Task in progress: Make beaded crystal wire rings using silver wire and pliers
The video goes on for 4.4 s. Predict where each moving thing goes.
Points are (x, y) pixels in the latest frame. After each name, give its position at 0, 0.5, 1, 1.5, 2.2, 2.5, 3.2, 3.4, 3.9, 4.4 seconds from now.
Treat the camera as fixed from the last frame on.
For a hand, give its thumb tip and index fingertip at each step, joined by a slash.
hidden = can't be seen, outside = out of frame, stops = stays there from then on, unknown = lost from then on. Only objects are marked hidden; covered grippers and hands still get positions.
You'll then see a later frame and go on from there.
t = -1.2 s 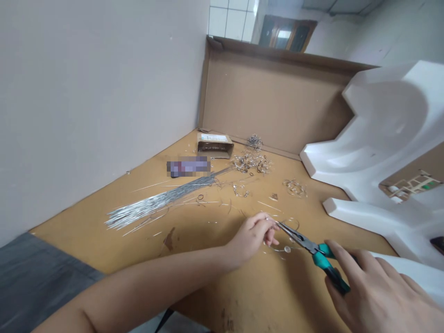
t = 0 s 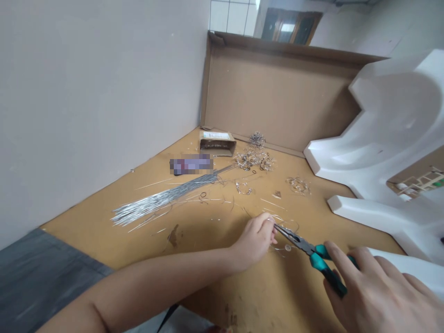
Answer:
teal-handled needle-nose pliers: (313, 253) (315, 254) (328, 243) (303, 235) (307, 240) stops
beaded crystal wire ring: (280, 237) (280, 237) (275, 232) (276, 226) (263, 219) (263, 221) (258, 227) (258, 230) (250, 242) (250, 242)
left hand: (272, 219)/(274, 233) (272, 220)/(275, 235) (270, 213)/(270, 223) (271, 207)/(272, 218) (260, 205)/(258, 206) (257, 205)/(254, 204) (260, 210)/(255, 213) (260, 219)/(254, 216) (255, 221)/(251, 222) (255, 220)/(252, 224)
right hand: (332, 279)/(330, 259) (334, 277)/(333, 263) (332, 260)/(330, 251) (303, 236)/(304, 228) (276, 217)/(269, 215) (280, 216)/(271, 213) (275, 221)/(269, 223) (271, 224)/(267, 226) (266, 182)/(267, 183) (258, 186)/(258, 182)

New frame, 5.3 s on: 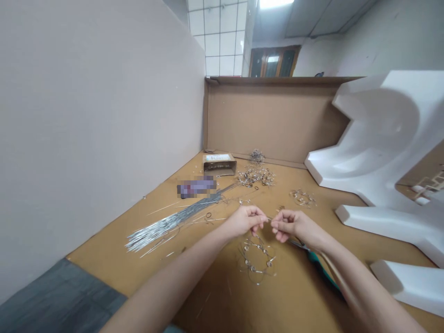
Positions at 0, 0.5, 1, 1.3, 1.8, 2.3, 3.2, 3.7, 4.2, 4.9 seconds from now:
teal-handled needle-nose pliers: (314, 257) (314, 257) (314, 257) (315, 253) (333, 245) (327, 245) (316, 244) (326, 243) (335, 242) (310, 244)
short silver wire piece: (268, 220) (273, 230) (271, 236) (275, 234) (275, 237) (272, 241) (272, 245) (278, 248) (276, 238) (272, 240)
left hand: (269, 218)/(267, 222) (274, 225)/(269, 228) (273, 229)/(266, 231) (272, 229)/(267, 230) (268, 226)/(265, 237) (270, 236)/(264, 245) (269, 240)/(264, 248) (277, 243)/(274, 253) (275, 236)/(263, 245) (276, 236)/(264, 242)
right hand: (271, 223)/(273, 228) (276, 234)/(277, 238) (293, 241)/(293, 238) (329, 277)/(316, 245) (341, 259)/(333, 244) unknown

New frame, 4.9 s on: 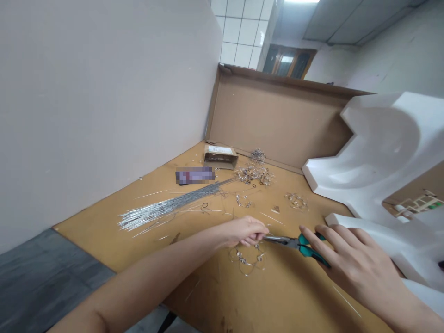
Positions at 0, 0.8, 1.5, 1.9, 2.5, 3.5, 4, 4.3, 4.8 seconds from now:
teal-handled needle-nose pliers: (302, 244) (303, 254) (303, 260) (321, 260) stops
beaded crystal wire ring: (248, 256) (248, 256) (248, 256) (248, 256) (253, 248) (259, 254) (264, 250) (265, 251) (265, 247)
left hand: (271, 233)/(259, 237) (268, 233)/(259, 241) (269, 232)/(265, 238) (267, 233)/(263, 237) (249, 238)/(252, 234) (259, 239)/(273, 232) (270, 239)/(276, 238) (271, 237)/(278, 232) (267, 230)/(273, 232)

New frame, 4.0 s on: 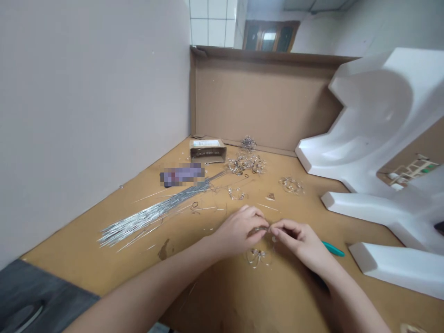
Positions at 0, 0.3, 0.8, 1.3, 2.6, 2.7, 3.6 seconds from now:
left hand: (264, 233)/(271, 231) (265, 231)/(273, 223) (261, 223)/(267, 224) (263, 220)/(267, 219) (261, 228)/(265, 232) (261, 226)/(266, 230) (263, 215)/(268, 225)
right hand: (272, 230)/(270, 235) (273, 229)/(273, 229) (275, 226)/(264, 226) (271, 228)/(266, 226) (275, 234)/(268, 221) (275, 234)/(269, 230) (270, 231)/(272, 235)

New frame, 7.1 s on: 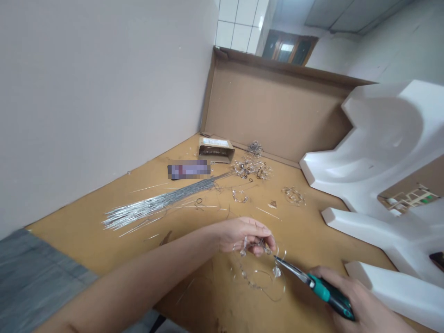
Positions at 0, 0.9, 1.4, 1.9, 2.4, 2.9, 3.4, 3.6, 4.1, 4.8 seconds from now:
teal-handled needle-nose pliers: (316, 285) (319, 283) (332, 284) (330, 282) (303, 263) (304, 264) (305, 264) (304, 266) (313, 259) (301, 248)
beaded crystal wire ring: (261, 267) (262, 260) (274, 252) (272, 241) (270, 240) (267, 244) (266, 245) (268, 246) (262, 238) (270, 238)
left hand: (273, 233)/(274, 248) (274, 229)/(277, 243) (275, 234)/(276, 235) (266, 230)/(269, 229) (272, 224)/(271, 233) (269, 217)/(270, 230) (271, 218)/(272, 230) (269, 219)/(269, 233) (261, 216)/(262, 225) (266, 217)/(267, 225)
right hand: (335, 309)/(309, 284) (329, 301)/(324, 304) (340, 300)/(339, 303) (331, 299)/(323, 288) (309, 276)/(305, 268) unknown

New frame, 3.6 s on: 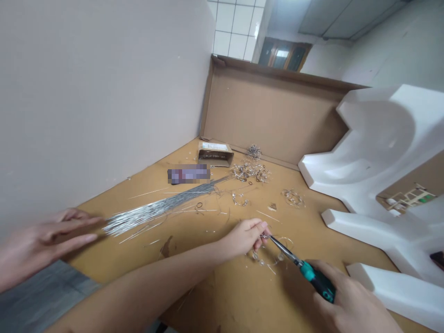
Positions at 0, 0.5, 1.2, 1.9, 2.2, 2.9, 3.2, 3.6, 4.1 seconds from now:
teal-handled needle-nose pliers: (305, 268) (313, 261) (301, 250) (326, 244) stops
beaded crystal wire ring: (269, 249) (263, 241) (271, 241) (264, 241) (264, 249) (260, 237) (259, 244) (256, 261) (255, 260)
left hand: (269, 222)/(270, 236) (261, 219)/(263, 228) (267, 220)/(267, 228) (255, 212)/(253, 210) (265, 231)/(263, 238) (258, 221)/(257, 225) (258, 223)/(259, 229) (244, 215)/(244, 219) (243, 205)/(244, 210)
right hand: (320, 288)/(305, 271) (318, 276)/(313, 258) (297, 246)/(293, 239) (279, 232)/(271, 233) (280, 233)/(267, 231) (273, 235)/(269, 244) (273, 236)/(268, 245) (264, 241)/(266, 256) (299, 231)/(293, 232)

